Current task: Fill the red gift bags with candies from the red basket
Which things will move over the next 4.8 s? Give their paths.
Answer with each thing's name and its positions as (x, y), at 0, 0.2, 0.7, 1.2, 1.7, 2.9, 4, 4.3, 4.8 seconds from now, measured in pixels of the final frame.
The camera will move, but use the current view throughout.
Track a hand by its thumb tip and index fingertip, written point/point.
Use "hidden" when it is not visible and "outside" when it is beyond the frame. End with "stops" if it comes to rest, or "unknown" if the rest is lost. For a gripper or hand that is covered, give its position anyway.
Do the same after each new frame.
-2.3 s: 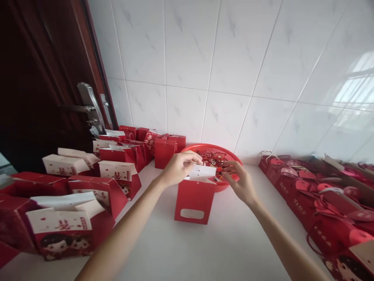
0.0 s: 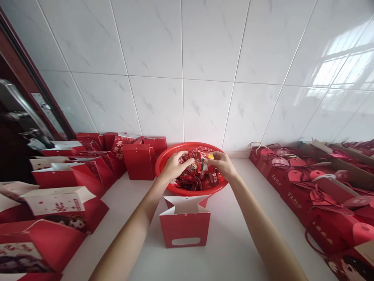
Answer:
red and yellow candy packet bunch: (206, 159) (206, 161) (217, 150) (223, 149) (222, 151) (224, 149) (222, 151) stops
left hand: (194, 160)/(192, 155) (202, 171)/(199, 167) (201, 169)/(202, 166) (208, 187)/(205, 182) (207, 189)/(213, 188) unknown
right hand: (203, 160)/(207, 156) (201, 165)/(208, 159) (212, 148)/(211, 149) (218, 147)/(219, 148) (217, 148)/(217, 148) (219, 151)/(221, 151) (218, 152)/(219, 152) stops

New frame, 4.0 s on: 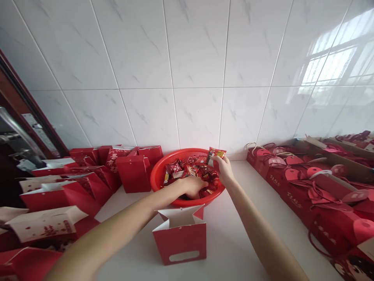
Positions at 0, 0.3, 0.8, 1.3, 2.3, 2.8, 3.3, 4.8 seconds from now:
left hand: (196, 199)/(204, 193) (197, 197)/(205, 192) (195, 196)/(204, 192) (189, 165)/(190, 160) (180, 163)/(186, 162) (188, 166)/(187, 159) (206, 163)/(203, 158) (185, 185)/(190, 183)
right hand: (212, 157)/(214, 157) (212, 157)/(213, 157) (211, 157)/(213, 157) (212, 156)/(214, 157) (211, 157)/(213, 157) (206, 159)/(207, 158) (202, 156)/(203, 157) (202, 160)/(203, 158)

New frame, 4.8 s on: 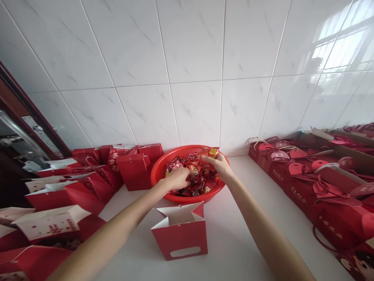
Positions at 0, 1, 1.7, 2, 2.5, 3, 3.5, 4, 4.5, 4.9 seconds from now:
red and yellow candy packet bunch: (210, 154) (210, 154) (209, 155) (208, 155) (208, 155) (208, 155) (201, 158) (195, 169) (200, 173) (200, 173)
red candy packet with white dots: hidden hidden hidden (175, 167) (177, 166) (179, 163) (168, 166) (157, 180) (164, 182) (165, 184)
left hand: (186, 181)/(191, 180) (183, 183)/(182, 178) (166, 164)/(171, 163) (171, 169)/(178, 170) (176, 169)/(175, 168) (178, 165)/(179, 161) (173, 168)/(174, 171) (171, 181)/(169, 188) (159, 175)/(152, 200) (156, 173)/(151, 200)
right hand: (201, 156)/(203, 155) (199, 158)/(202, 157) (199, 158)/(201, 157) (199, 159)/(201, 157) (198, 159)/(201, 157) (199, 160)/(199, 157) (188, 170)/(186, 161) (172, 188)/(175, 176) (176, 192)/(175, 173) (181, 182)/(182, 172)

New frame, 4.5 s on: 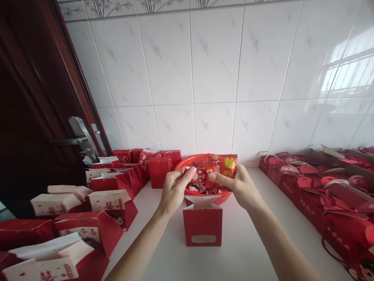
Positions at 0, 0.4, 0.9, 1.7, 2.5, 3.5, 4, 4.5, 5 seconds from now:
red and yellow candy packet bunch: (223, 167) (223, 167) (224, 166) (224, 166) (226, 165) (235, 169) (236, 166) (236, 166) (215, 178)
red candy packet with white dots: (196, 173) (197, 174) (200, 171) (199, 174) (199, 173) (201, 172) (205, 176) (211, 180) (205, 196)
left hand: (195, 167)/(187, 185) (194, 165)/(187, 185) (196, 168)/(199, 180) (199, 170)/(198, 180) (194, 166)/(195, 183) (200, 175)/(199, 162) (197, 170)/(204, 170) (199, 201)/(200, 207) (202, 210)/(202, 194)
right hand: (209, 176)/(205, 167) (211, 171)/(209, 167) (215, 167)/(210, 164) (214, 169)/(210, 166) (213, 172)/(212, 167) (222, 181)/(220, 171) (219, 173)/(221, 170) (220, 176)/(225, 175) (208, 189)/(209, 186)

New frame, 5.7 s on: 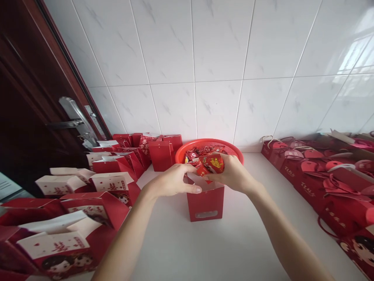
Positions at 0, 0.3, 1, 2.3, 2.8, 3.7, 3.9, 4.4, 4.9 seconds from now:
red gift bag with oval window: (206, 199) (206, 199) (205, 198) (206, 197) (204, 194) (207, 193) (210, 190) (214, 192) (215, 191)
left hand: (203, 190)/(205, 180) (203, 190)/(205, 179) (204, 190)/(203, 176) (203, 190)/(205, 177) (202, 174)/(204, 180) (199, 173)/(207, 160) (202, 165)/(204, 152) (205, 161)/(203, 153) (203, 164)/(203, 165)
right hand: (205, 176)/(203, 165) (207, 177)/(205, 168) (213, 175)/(213, 168) (207, 182)/(203, 190) (205, 176)/(201, 180) (215, 173)/(215, 173) (217, 166)/(218, 167) (222, 156)/(215, 155) (219, 162)/(216, 165)

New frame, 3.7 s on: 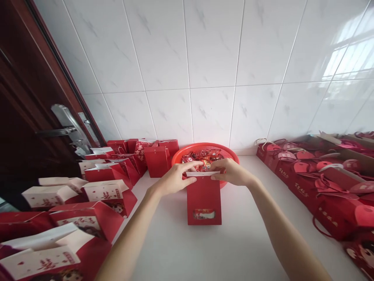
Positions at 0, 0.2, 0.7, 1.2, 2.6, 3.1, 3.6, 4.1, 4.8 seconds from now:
red gift bag with oval window: (204, 199) (206, 195) (210, 198) (211, 196) hidden hidden hidden hidden hidden
red and cream cartoon couple gift bag: (48, 258) (48, 258) (48, 258) (48, 258) (48, 258) (48, 258) (147, 222) (199, 204) (206, 211)
left hand: (196, 179)/(203, 165) (198, 171)/(200, 157) (200, 166)/(199, 159) (199, 170)/(199, 170) (198, 217)/(203, 219) (72, 211)/(90, 200) unknown
right hand: (211, 177)/(212, 178) (213, 170)/(214, 172) (216, 161)/(211, 160) (214, 167)/(212, 170) unknown

